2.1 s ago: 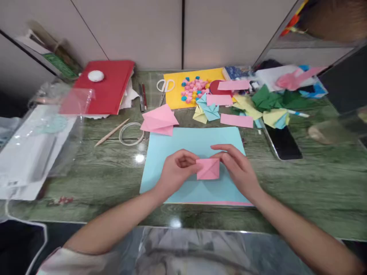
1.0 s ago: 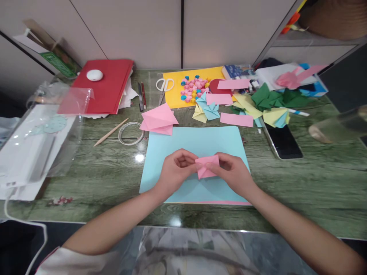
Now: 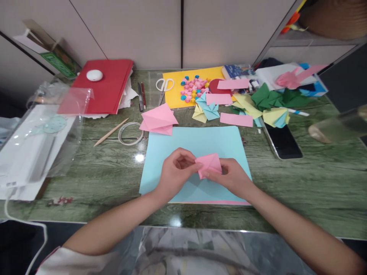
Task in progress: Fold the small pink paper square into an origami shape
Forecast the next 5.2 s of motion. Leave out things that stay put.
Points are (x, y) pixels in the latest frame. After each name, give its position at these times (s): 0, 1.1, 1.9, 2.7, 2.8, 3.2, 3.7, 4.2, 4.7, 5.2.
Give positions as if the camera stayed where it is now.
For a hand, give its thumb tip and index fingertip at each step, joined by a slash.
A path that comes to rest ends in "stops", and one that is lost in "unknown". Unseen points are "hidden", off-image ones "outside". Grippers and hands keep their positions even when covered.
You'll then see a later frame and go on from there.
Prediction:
left hand: (203, 166)/(194, 161) (204, 168)/(203, 157) (204, 167)/(198, 156) (210, 177)/(205, 165) (209, 177)/(205, 165) (202, 167)/(202, 160) (196, 162)/(198, 154) (205, 168)/(201, 162) (200, 163)/(197, 158) (197, 160)/(198, 152)
right hand: (202, 173)/(204, 177) (203, 174)/(204, 177) (208, 166)/(206, 168) (208, 165)/(209, 168) (209, 165)/(210, 168) (209, 164)/(216, 170) (208, 164)/(213, 172) (207, 168)/(211, 173) (213, 163)/(214, 167) (222, 157)/(221, 160)

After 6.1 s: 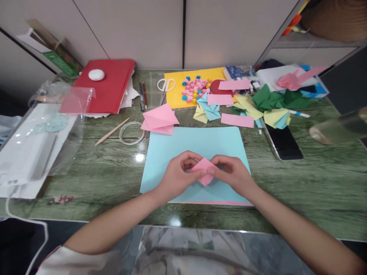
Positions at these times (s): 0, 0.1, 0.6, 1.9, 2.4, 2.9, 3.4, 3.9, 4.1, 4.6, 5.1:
small folded pink origami paper: (205, 171) (205, 170) (210, 163) (202, 166) (201, 164) (207, 161) (211, 156) (204, 166) (203, 167) (206, 170) (202, 173)
left hand: (208, 171)/(202, 162) (208, 171)/(202, 161) (201, 163)/(200, 156) (204, 165)/(201, 156) (201, 163)/(199, 154) (198, 160)/(195, 154) (190, 151)/(196, 149) (202, 165)/(205, 156) (207, 170)/(206, 160) (208, 169)/(211, 168) (206, 167)/(203, 170)
right hand: (206, 169)/(209, 174) (207, 169)/(210, 174) (215, 161)/(215, 164) (209, 165)/(212, 170) (212, 164)/(215, 168) (217, 159)/(221, 164) (222, 154)/(226, 160) (212, 162)/(217, 167) (211, 164)/(215, 169) (208, 165)/(213, 170) (206, 168)/(211, 172)

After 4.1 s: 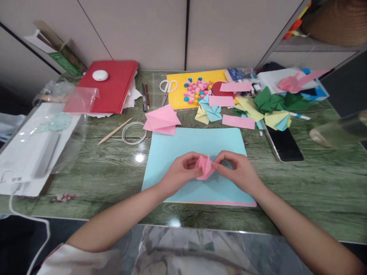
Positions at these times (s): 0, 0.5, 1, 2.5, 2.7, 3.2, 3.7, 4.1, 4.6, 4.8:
small folded pink origami paper: (205, 167) (208, 170) (204, 173) (201, 171) (200, 172) (200, 175) (200, 176) (200, 176) (199, 174) (198, 171)
left hand: (208, 170)/(208, 160) (209, 169)/(213, 168) (208, 167)/(205, 170) (201, 159)/(196, 166) (201, 159)/(195, 167) (203, 161)/(197, 169) (203, 161)/(196, 170) (203, 162)/(195, 170) (203, 161)/(196, 170) (203, 161)/(198, 169)
right hand: (213, 164)/(216, 169) (210, 165)/(215, 171) (208, 168)/(213, 172) (209, 174)/(207, 157) (209, 183)/(204, 173) (208, 187)/(206, 180) (209, 185)/(207, 180) (209, 187)/(207, 180) (208, 181)/(207, 179) (210, 174)/(206, 175)

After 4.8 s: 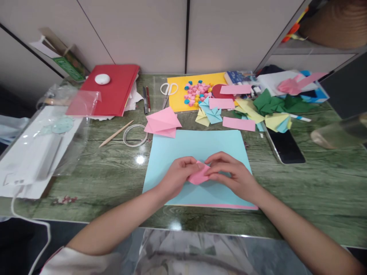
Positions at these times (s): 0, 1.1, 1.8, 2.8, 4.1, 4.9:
small folded pink origami paper: (199, 173) (208, 172) (209, 172) (211, 175) stops
left hand: (204, 164)/(199, 172) (204, 168)/(210, 162) (209, 170)/(208, 164) (208, 170)/(205, 166) stops
right hand: (210, 177)/(207, 178) (213, 165)/(215, 169) (209, 167)/(213, 169) (215, 165)/(218, 170) (211, 169)/(219, 176) (216, 164)/(224, 176)

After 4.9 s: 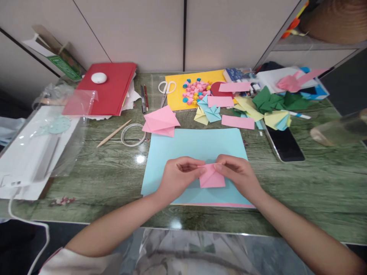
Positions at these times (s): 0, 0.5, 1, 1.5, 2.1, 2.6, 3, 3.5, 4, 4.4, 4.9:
small folded pink origami paper: (211, 176) (213, 176) (210, 175) (211, 174) (214, 170) (213, 169) (214, 169) (214, 169) (212, 164) (211, 162) (209, 159)
left hand: (207, 170)/(204, 164) (208, 172)/(205, 166) (207, 170)/(204, 166) (207, 169)/(208, 166) (211, 178)/(213, 167) (211, 180)/(213, 166) (211, 181)/(213, 166) (208, 174)/(211, 168) (206, 169)/(207, 160) (205, 168)/(206, 159) (203, 167)/(203, 156)
right hand: (215, 163)/(223, 175) (219, 163)/(222, 176) (207, 172)/(209, 177) (206, 174)/(204, 176) (208, 170)/(207, 173) (209, 170)/(208, 173) (209, 169)/(210, 172) (208, 174)/(208, 177) (208, 172)/(207, 176) (207, 170)/(208, 175) (206, 171)/(204, 173)

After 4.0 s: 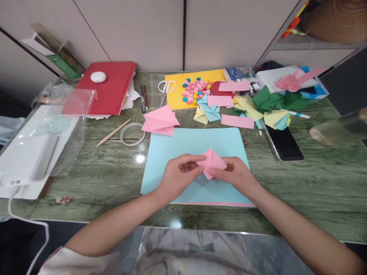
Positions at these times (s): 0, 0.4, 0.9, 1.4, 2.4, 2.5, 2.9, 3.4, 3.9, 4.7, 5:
small folded pink origami paper: (211, 163) (211, 161) (209, 158) (207, 157) (208, 164) (207, 165) (209, 163) (208, 160) (213, 164) (207, 170) (206, 168)
left hand: (206, 168)/(206, 159) (204, 168)/(205, 159) (203, 166)/(202, 155) (202, 167)/(201, 154) (210, 168)/(202, 154) (209, 167)/(203, 154) (212, 167)/(208, 153) (210, 165)/(208, 148) (207, 166)/(205, 156) (217, 177)/(208, 162) (214, 171)/(209, 155)
right hand: (207, 171)/(206, 175) (206, 169)/(207, 174) (205, 171)/(203, 172) (205, 169)/(204, 171) (210, 163)/(215, 168) (210, 162)/(216, 167) (213, 164)/(220, 167) (218, 161)/(220, 165) (227, 163)/(229, 168) (217, 167)/(220, 174) (219, 163)/(220, 169)

